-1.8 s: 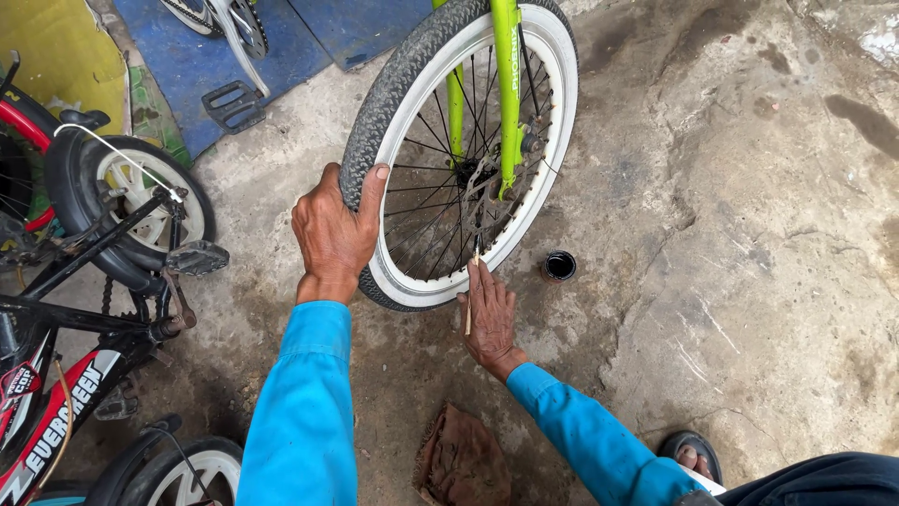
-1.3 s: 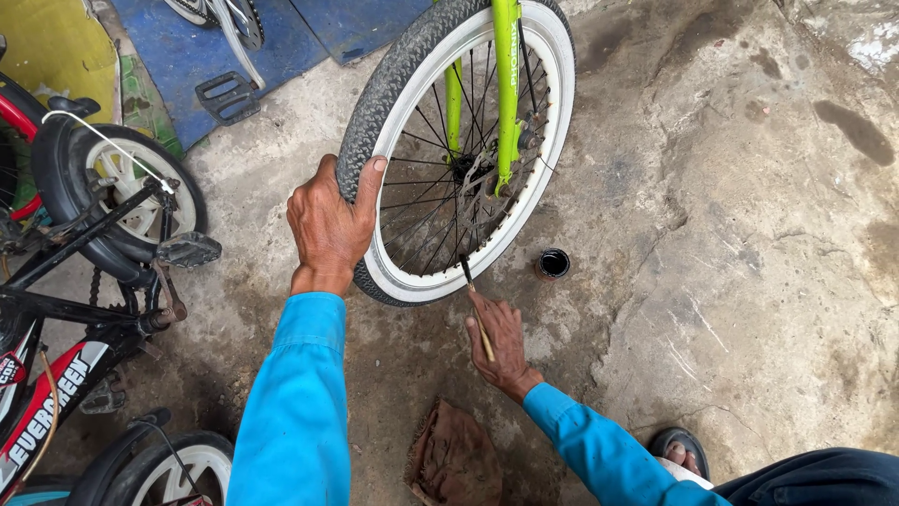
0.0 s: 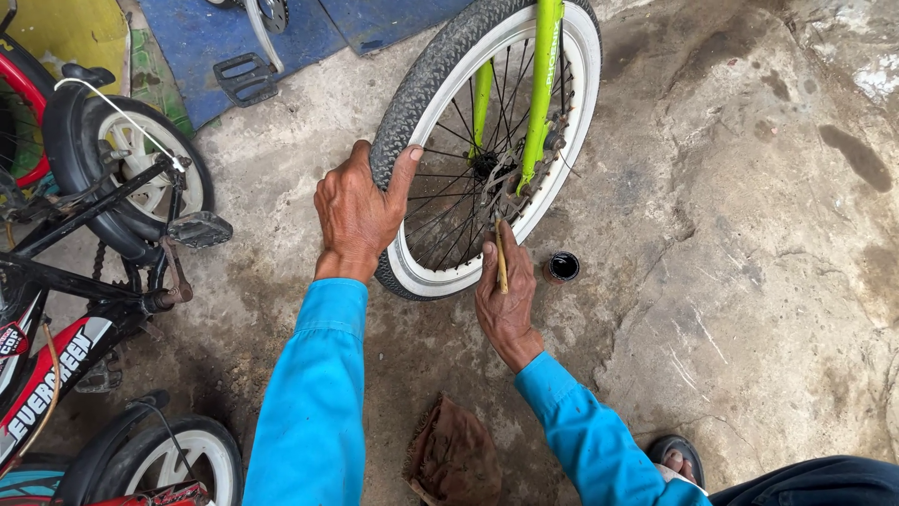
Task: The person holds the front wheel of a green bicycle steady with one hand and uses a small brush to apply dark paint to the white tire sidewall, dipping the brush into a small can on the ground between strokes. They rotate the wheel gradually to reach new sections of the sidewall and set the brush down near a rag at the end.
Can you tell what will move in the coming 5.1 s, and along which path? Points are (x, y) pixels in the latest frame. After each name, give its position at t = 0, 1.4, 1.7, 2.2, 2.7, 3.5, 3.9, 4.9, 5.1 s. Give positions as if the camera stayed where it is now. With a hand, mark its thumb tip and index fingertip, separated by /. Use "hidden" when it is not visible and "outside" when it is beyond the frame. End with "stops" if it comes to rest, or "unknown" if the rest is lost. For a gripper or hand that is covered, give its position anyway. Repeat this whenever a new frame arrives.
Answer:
small wooden-handled paintbrush: (500, 250) (585, 275) (552, 286) (489, 322) (469, 339) (484, 324) (615, 263) (594, 276) (593, 280)
left hand: (416, 153)/(374, 164) (386, 148)/(358, 157) (382, 149)/(357, 157) (380, 151)/(357, 162) (380, 151)/(356, 163) (386, 157)/(358, 168) stops
right hand: (485, 232)/(502, 206) (594, 256)/(564, 255) (550, 269)/(529, 266) (476, 309)/(468, 309) (455, 331)/(453, 334) (470, 317)/(466, 321) (632, 245)/(608, 247) (612, 252)/(600, 261) (611, 255)/(600, 266)

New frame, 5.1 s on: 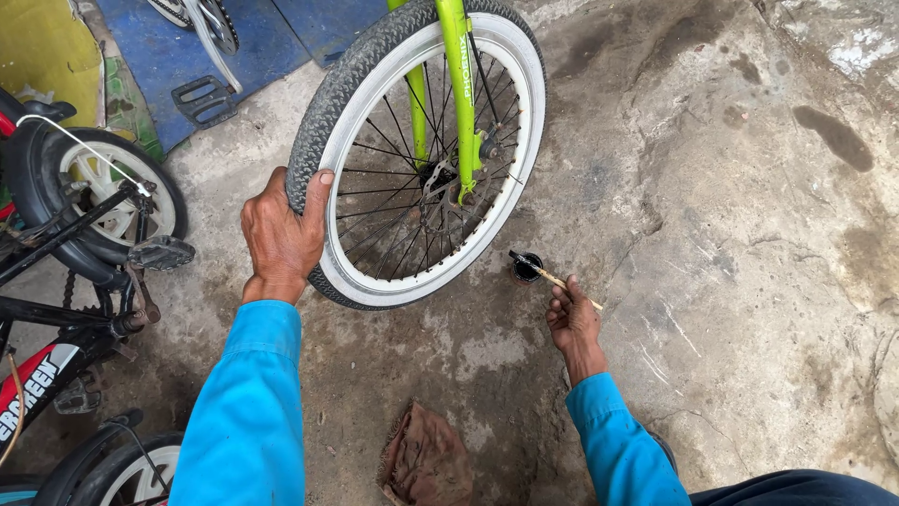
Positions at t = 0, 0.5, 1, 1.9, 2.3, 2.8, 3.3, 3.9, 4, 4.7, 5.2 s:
small wooden-handled paintbrush: (555, 280) (549, 279) (550, 279) (549, 269) (552, 273) (554, 269) (565, 260) (499, 250) (479, 271) (419, 289) (273, 260)
left hand: (328, 172)/(307, 187) (327, 172)/(307, 187) (328, 168)/(305, 186) (328, 170)/(306, 186) (327, 170)/(306, 187) (327, 169)/(306, 186) (328, 170)/(308, 185) (340, 167)/(276, 153) (370, 184)/(285, 140) (459, 247)/(440, 256) (297, 192)/(302, 213)
right hand: (571, 254)/(561, 266) (569, 255)/(557, 266) (568, 254)/(560, 263) (570, 261)/(562, 255) (576, 258)/(563, 259) (575, 253)/(562, 252) (592, 249)/(574, 248) (489, 247)/(487, 251) (462, 275)/(471, 283) (460, 289)/(465, 295) (434, 435)/(444, 409)

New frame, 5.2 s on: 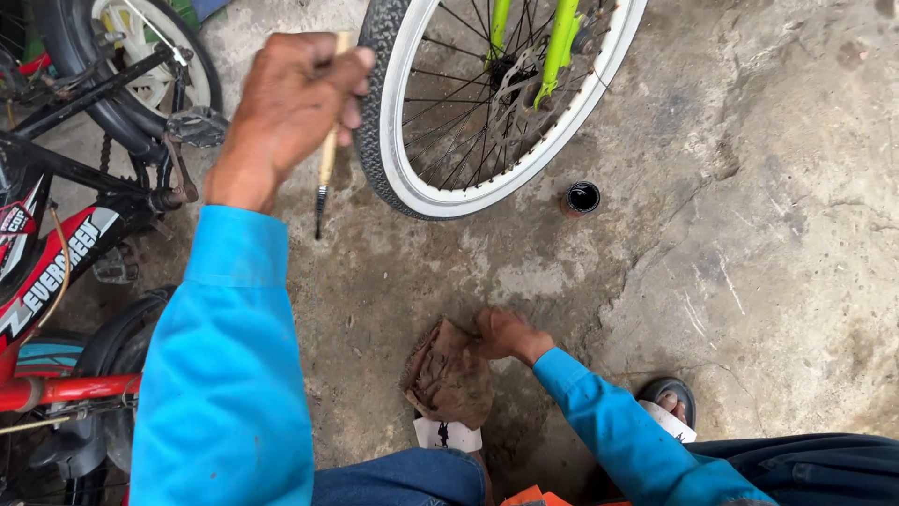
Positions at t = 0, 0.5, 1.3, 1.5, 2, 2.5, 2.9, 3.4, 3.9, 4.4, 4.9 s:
small wooden-handled paintbrush: (330, 138) (290, 84) (333, 55) (349, 53) (349, 58) (354, 55) (354, 53) (349, 50) (301, 36) (545, 140) (581, 220)
brown rag: (449, 372) (447, 361) (500, 256) (505, 240) (505, 230) (497, 232) (490, 239) (427, 359) (435, 356) (469, 333) (469, 333)
left hand: (365, 57)/(364, 88) (308, 32)/(309, 67) (382, 28)/(353, 64) (388, 35)/(353, 77) (390, 42)/(358, 81) (398, 39)/(367, 80) (397, 37)/(370, 76) (388, 34)/(358, 73) (338, 10)/(314, 24) (567, 139)/(559, 177) (601, 222)/(578, 240)
right hand: (460, 352)/(471, 329) (442, 324)/(453, 325) (504, 201)/(510, 185) (505, 181)/(506, 164) (495, 174)/(491, 165) (493, 176)/(489, 165) (489, 182)/(487, 170) (403, 311)/(399, 312) (417, 347)/(415, 320) (526, 298)/(539, 279) (553, 272)/(552, 270)

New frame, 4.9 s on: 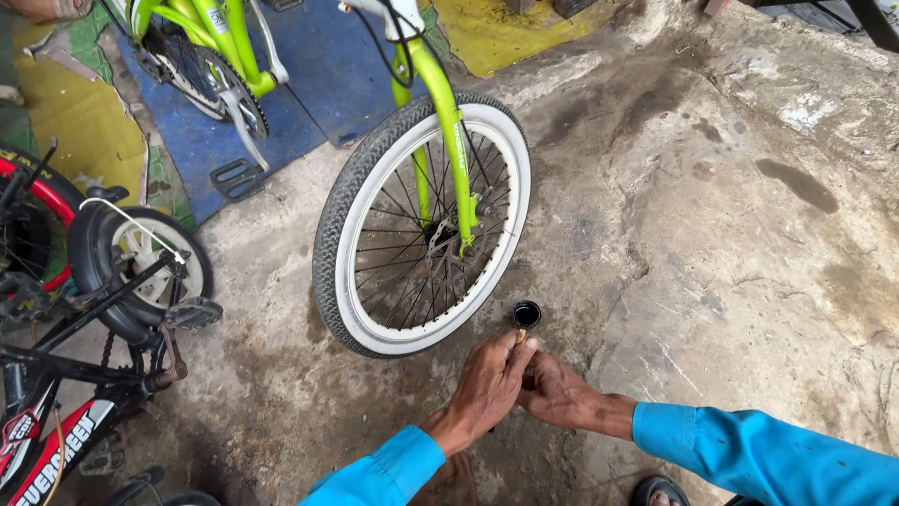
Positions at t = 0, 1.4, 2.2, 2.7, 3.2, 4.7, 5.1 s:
small wooden-handled paintbrush: (518, 343) (508, 383) (516, 395) (521, 396) (512, 392) (524, 388) (520, 325)
left hand: (532, 342)/(521, 360) (356, 225)/(330, 233) (337, 217)/(312, 221) (336, 217)/(313, 223) (350, 214)/(323, 222) (356, 218)/(323, 222) (344, 222)/(313, 227)
right hand: (513, 391)/(512, 389) (503, 398)/(511, 400) (508, 409)/(517, 413) (518, 412)/(517, 412) (511, 402)/(504, 398) (513, 398)/(505, 389) (513, 328)/(502, 317)

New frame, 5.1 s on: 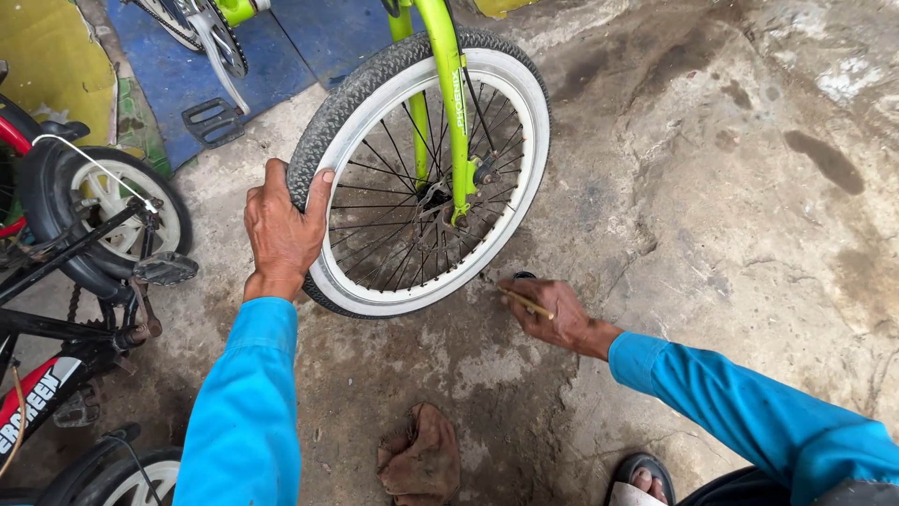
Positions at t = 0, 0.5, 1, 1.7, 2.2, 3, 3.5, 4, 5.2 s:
small wooden-handled paintbrush: (517, 297) (494, 273) (500, 264) (495, 263) (501, 302) (476, 365) (392, 300) (385, 289) (393, 299)
left hand: (330, 177)/(295, 180) (321, 179)/(288, 185) (318, 180)/(286, 187) (318, 179)/(284, 186) (308, 175)/(276, 178) (283, 169)/(252, 154) (289, 166)/(266, 170) stops
right hand: (509, 299)/(498, 287) (488, 275)/(484, 265) (491, 266)/(484, 260) (485, 266)/(478, 258) (491, 298)/(482, 295) (470, 374)/(455, 359) (388, 311)/(376, 283) (380, 302)/(369, 273) (381, 307)/(376, 295)

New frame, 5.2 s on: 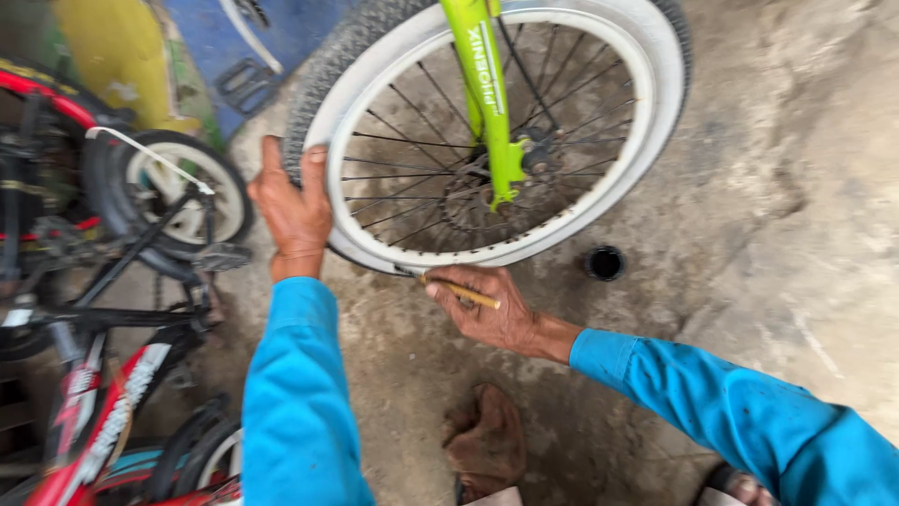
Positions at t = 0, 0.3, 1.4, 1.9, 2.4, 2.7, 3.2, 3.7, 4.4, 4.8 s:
small wooden-handled paintbrush: (447, 285) (624, 298) (682, 296) (670, 267) (632, 259) (633, 261) (651, 263) (651, 263) (663, 254) (671, 266)
green bicycle's whitewall front wheel: (487, 124) (479, 127) (401, 172) (401, 172) (438, 150) (448, 144) (461, 150) (445, 147) stops
left hand: (320, 147)/(292, 142) (328, 138)/(301, 144) (402, 98)/(353, 56) (362, 190)/(339, 179) (316, 207)/(286, 198) (325, 202)/(297, 196) (338, 196)/(302, 177) (335, 199)/(289, 175) (323, 196)/(302, 186) (311, 192)/(296, 181)
right hand: (433, 296)/(428, 280) (618, 316)/(601, 295) (707, 346)/(677, 315) (680, 291)/(688, 281) (641, 274)/(650, 262) (635, 277)/(655, 254) (568, 391)/(567, 371) (520, 364)/(523, 344) (659, 261)/(663, 253) (675, 281)/(678, 271)

